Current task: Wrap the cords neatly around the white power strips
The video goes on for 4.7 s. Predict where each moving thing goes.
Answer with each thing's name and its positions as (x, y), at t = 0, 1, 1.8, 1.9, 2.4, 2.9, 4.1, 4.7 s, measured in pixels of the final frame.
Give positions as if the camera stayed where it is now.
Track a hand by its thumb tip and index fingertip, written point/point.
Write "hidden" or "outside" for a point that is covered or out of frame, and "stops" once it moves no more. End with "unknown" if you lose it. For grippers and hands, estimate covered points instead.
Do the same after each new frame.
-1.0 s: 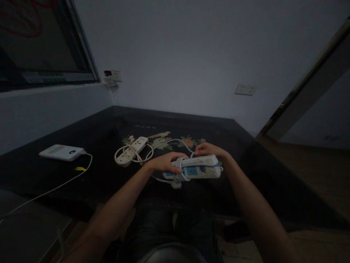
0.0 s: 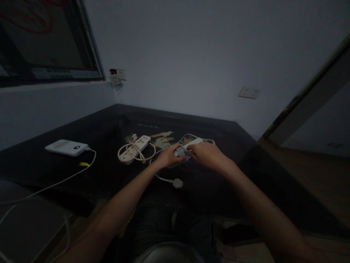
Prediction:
left hand: (185, 158)/(184, 149) (184, 149)/(183, 145) (183, 145)/(184, 149) (182, 145)/(183, 148) (183, 145)/(183, 149) (180, 143)/(183, 149) (183, 145)/(185, 148) (185, 147)/(185, 149)
right hand: (190, 152)/(188, 151) (192, 157)/(190, 158) (192, 161)/(191, 155) (191, 160)/(190, 154) (189, 162)/(188, 155) (198, 161)/(198, 167) (198, 161)/(197, 164) (198, 162)/(196, 165)

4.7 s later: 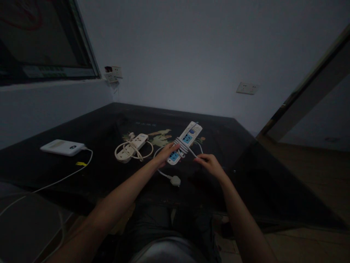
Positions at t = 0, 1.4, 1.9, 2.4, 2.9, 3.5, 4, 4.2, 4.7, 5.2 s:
white power strip with blue sockets: (184, 144) (188, 159) (181, 147) (169, 124) (161, 61) (151, 52) (157, 69) (157, 75) (165, 93) (167, 100)
left hand: (181, 145)/(182, 147) (181, 168)/(183, 155) (179, 155)/(181, 138) (168, 136)/(164, 120) (160, 86)/(152, 62) (156, 75)/(147, 58) (160, 83)/(152, 68) (159, 83)/(152, 74) (166, 94)/(162, 90) (167, 102)/(162, 96)
right hand: (195, 159)/(194, 162) (188, 146)/(191, 149) (186, 145)/(180, 141) (199, 151)/(196, 154) (229, 110)/(226, 121) (243, 54)/(246, 69) (234, 62)/(223, 87) (224, 80)/(217, 99) (203, 111)/(195, 119) (202, 121)/(197, 128)

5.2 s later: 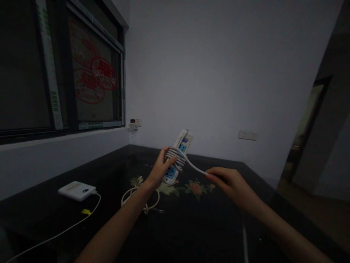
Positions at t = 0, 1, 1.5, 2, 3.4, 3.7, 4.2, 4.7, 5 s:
white power strip with blue sockets: (178, 156) (182, 169) (196, 201) (194, 200) (186, 183) (185, 186) (185, 190) (194, 218) (209, 260)
left hand: (178, 157)/(174, 150) (178, 172)/(180, 174) (176, 209)/(195, 197) (191, 211)/(190, 191) (186, 198)/(183, 177) (182, 191)/(179, 176) (182, 193)/(179, 177) (178, 223)/(193, 200) outside/(209, 236)
right hand: (206, 176)/(203, 182) (215, 183)/(212, 184) (206, 192)/(211, 200) (195, 185)/(196, 189) (194, 203)/(189, 205) (202, 197)/(208, 210) (202, 200)/(209, 212) (208, 226)/(210, 224) (210, 220)/(216, 216)

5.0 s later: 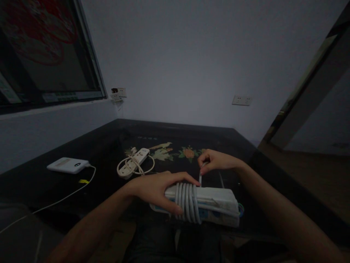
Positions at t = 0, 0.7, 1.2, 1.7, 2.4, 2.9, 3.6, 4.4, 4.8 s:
white power strip with blue sockets: (197, 204) (183, 168) (177, 160) (175, 167) (195, 208) (189, 202) (186, 182) (187, 184) (187, 186)
left hand: (181, 218)/(198, 187) (183, 179)/(186, 157) (175, 161)/(171, 149) (169, 166)/(176, 159) (182, 218)/(196, 188) (192, 203)/(193, 183) (188, 187)/(183, 164) (188, 187)/(184, 167) (188, 188)/(185, 169)
right hand: (199, 175)/(205, 172) (189, 160)/(185, 162) (195, 166)/(194, 170) (203, 171)/(206, 180) (192, 184)/(191, 184) (194, 182)/(191, 175) (200, 186)/(191, 175) (199, 181)/(193, 173) (205, 175)/(198, 169)

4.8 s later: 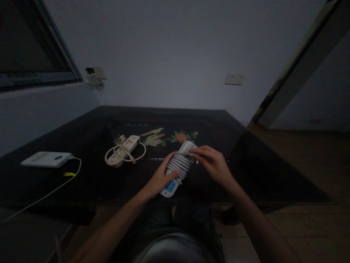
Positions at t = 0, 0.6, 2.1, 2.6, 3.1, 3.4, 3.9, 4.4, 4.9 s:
white power strip with blue sockets: (178, 168) (180, 171) (178, 161) (188, 167) (193, 168) (207, 147) (213, 145) (216, 144) (217, 144)
left hand: (180, 170)/(176, 152) (182, 169)/(177, 154) (176, 161)/(170, 150) (179, 161)/(178, 152) (186, 154)/(188, 153) (200, 149)/(199, 141) (207, 161)/(208, 151) (208, 164)/(210, 156) (208, 164)/(211, 157)
right hand: (196, 156)/(189, 151) (198, 161)/(190, 155) (197, 167)/(201, 152) (185, 186)/(198, 166) (191, 185)/(202, 167) (206, 163)/(216, 146) (215, 155)/(220, 143) (217, 152)/(222, 145) (217, 151)/(224, 144)

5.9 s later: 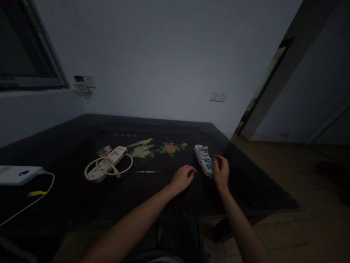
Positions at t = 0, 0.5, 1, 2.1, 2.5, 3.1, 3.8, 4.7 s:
plain off-white power strip: (108, 164) (108, 164) (108, 164) (152, 169) (161, 174) stops
left hand: (192, 173)/(197, 173) (141, 143)/(145, 141) (96, 154)/(96, 158) (148, 164)/(150, 157) (151, 166)/(153, 161) (143, 156)/(145, 153) (149, 162)/(152, 154) (145, 157)/(145, 151)
right hand: (216, 160)/(215, 157) (210, 163)/(208, 161) (144, 168)/(142, 163) (155, 179)/(157, 164) unknown

